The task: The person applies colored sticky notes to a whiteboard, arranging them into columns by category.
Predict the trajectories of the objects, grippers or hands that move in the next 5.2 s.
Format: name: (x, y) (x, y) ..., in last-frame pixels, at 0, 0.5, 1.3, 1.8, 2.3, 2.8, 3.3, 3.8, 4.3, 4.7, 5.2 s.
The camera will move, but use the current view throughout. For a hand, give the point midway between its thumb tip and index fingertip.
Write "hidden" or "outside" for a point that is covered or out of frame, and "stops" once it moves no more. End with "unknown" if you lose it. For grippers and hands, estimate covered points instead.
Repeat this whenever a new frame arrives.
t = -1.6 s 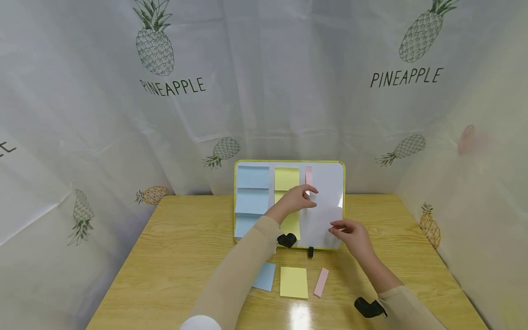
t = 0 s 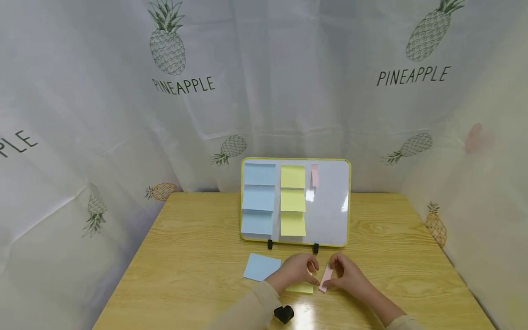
pink sticky note strip: (326, 279) (327, 279) (329, 275) (332, 271) (333, 265) (334, 263) (334, 258) (334, 256) (334, 253) (335, 250) (338, 236)
right hand: (331, 280) (328, 282) (331, 272) (335, 268) (338, 266) (338, 262) (339, 257) (339, 252) (341, 249) (342, 245) (344, 232)

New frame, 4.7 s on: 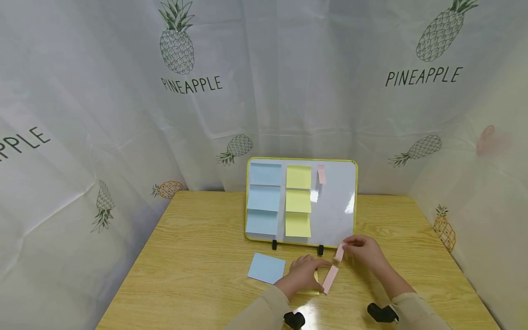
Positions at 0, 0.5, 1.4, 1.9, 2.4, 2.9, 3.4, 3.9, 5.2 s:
pink sticky note strip: (340, 252) (344, 238) (329, 209) (323, 202) stops
left hand: (333, 282) (332, 282) (317, 212) (318, 195) (320, 201) (321, 200) (320, 197) (320, 195) (325, 196)
right hand: (347, 247) (350, 233) (333, 216) (327, 208) (324, 206) (325, 206) (326, 207) (326, 209) (345, 249)

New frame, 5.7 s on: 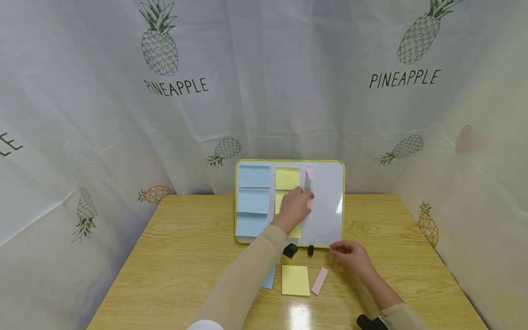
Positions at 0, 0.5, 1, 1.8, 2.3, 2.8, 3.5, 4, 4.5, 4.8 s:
pink sticky note strip: (319, 280) (319, 280) (319, 280) (319, 280) (319, 283) (320, 281) (321, 279) (323, 278) (326, 271) (326, 269)
left hand: (314, 206) (317, 230) (319, 257) (315, 289) (315, 293) (317, 293) (320, 290) (323, 288) stops
right hand: (334, 254) (332, 265) (327, 275) (324, 286) (323, 286) (323, 286) (325, 282) (327, 277) (330, 273) (329, 272)

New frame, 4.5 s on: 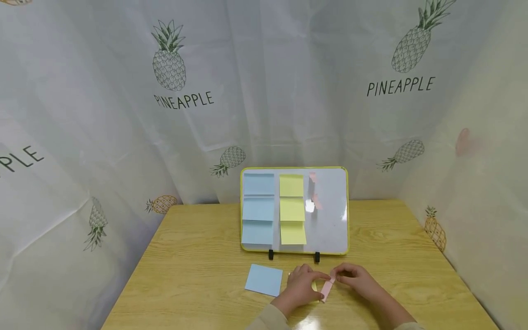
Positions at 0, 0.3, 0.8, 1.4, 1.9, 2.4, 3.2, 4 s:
pink sticky note strip: (332, 277) (333, 275) (335, 272) (334, 266) (335, 262) (337, 262) (339, 249) (335, 245)
right hand: (337, 279) (336, 279) (337, 273) (337, 266) (339, 261) (342, 260) (344, 248) (343, 248)

